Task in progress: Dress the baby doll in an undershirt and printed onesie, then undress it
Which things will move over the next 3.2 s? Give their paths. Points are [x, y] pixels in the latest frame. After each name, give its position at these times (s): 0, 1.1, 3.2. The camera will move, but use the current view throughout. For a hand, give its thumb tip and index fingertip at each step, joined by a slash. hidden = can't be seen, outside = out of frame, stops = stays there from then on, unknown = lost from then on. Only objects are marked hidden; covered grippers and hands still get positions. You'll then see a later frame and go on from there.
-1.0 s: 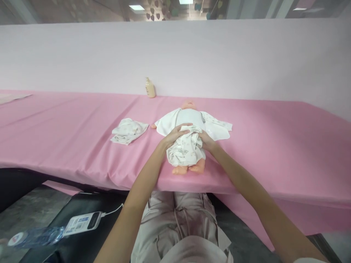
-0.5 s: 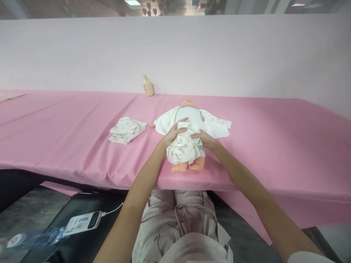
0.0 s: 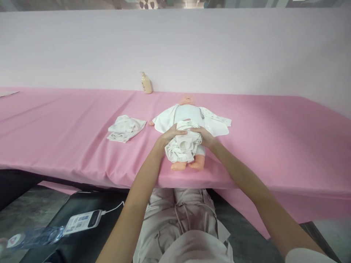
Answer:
left hand: [189, 132]/[190, 121] [187, 130]/[188, 116] [186, 125]/[181, 126]
right hand: [189, 130]/[185, 126] [193, 139]/[185, 131] [201, 121]/[198, 117]

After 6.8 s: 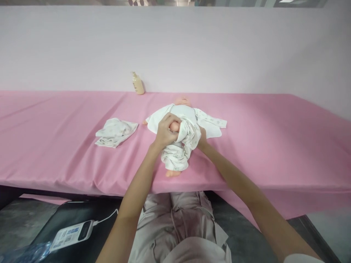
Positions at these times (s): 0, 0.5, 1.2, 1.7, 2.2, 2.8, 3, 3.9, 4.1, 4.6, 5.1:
white printed baby pants: [181, 145] [183, 153] [189, 152] [187, 150] stops
left hand: [182, 132]/[181, 124] [194, 139]/[192, 139] [198, 133]/[201, 136] [186, 132]/[186, 129] [185, 135]/[187, 131] stops
right hand: [188, 129]/[189, 130] [192, 124]/[188, 133] [194, 135]/[191, 133] [197, 127]/[197, 125] [190, 131]/[189, 129] [188, 134]/[187, 132] [188, 133]/[186, 132] [192, 132]/[193, 134] [194, 130]/[198, 133] [194, 129]/[196, 130] [193, 126]/[202, 132]

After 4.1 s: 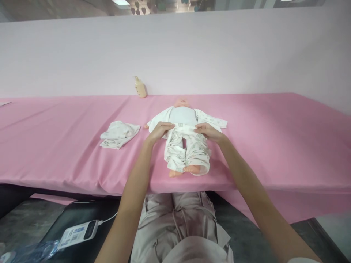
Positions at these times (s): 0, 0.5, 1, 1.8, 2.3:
left hand: [176, 127]/[174, 131] [172, 134]/[171, 135] [174, 127]/[170, 133] [174, 124]/[173, 125] [170, 123]/[172, 121]
right hand: [194, 131]/[198, 134] [194, 129]/[197, 131] [194, 127]/[202, 133] [201, 120]/[198, 124] unknown

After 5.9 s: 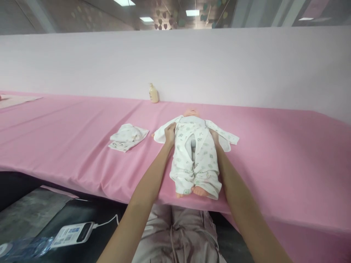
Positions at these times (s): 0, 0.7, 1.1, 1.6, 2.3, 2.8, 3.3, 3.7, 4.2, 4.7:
left hand: [175, 122]/[178, 127] [177, 123]/[178, 127] [178, 124]/[177, 128] [169, 125]/[166, 124] [192, 129]/[188, 122] [191, 132]/[193, 131] [190, 134]/[194, 132] [192, 118]/[192, 120] [192, 117]/[193, 117] [189, 117]/[191, 117]
right hand: [207, 129]/[207, 134] [206, 124]/[206, 128] [205, 126]/[206, 129] [210, 133]/[210, 125] [206, 120]/[203, 112] [195, 121]/[196, 122] [195, 114]/[193, 116] [196, 116]/[193, 118] [196, 117]/[194, 117] unknown

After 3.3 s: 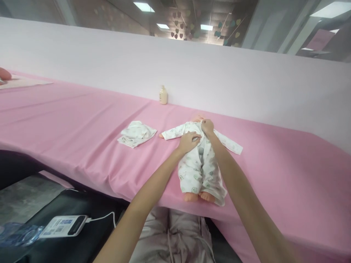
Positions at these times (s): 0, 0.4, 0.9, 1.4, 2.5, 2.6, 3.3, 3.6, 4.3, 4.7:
left hand: [199, 139]/[202, 139] [201, 125]/[200, 126] [200, 124]/[202, 124] [198, 124]/[199, 124] [194, 126]/[196, 123] [195, 127]/[196, 123] [198, 130]/[199, 130] [198, 130]/[199, 130] [199, 130]/[198, 126] [198, 132]/[199, 130]

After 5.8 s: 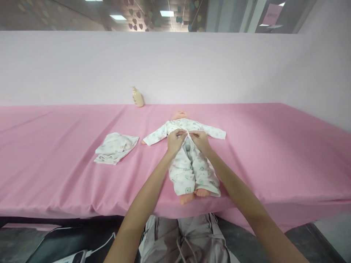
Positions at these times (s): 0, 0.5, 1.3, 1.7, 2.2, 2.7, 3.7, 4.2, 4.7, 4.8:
left hand: [187, 134]/[187, 132] [186, 135]/[184, 131] [186, 142]/[185, 140] [177, 144]/[177, 145] [185, 152]/[182, 156] [171, 141]/[170, 150] [181, 120]/[182, 121] [180, 124]/[182, 126] [184, 128]/[184, 129] [184, 128]/[185, 129]
right hand: [191, 134]/[185, 134] [188, 135]/[185, 136] [188, 138]/[190, 135] [201, 144]/[200, 145] [195, 133]/[193, 136] [183, 120]/[181, 121] [185, 120]/[183, 117] [187, 127]/[185, 125] [188, 128]/[186, 129] [189, 128]/[186, 128]

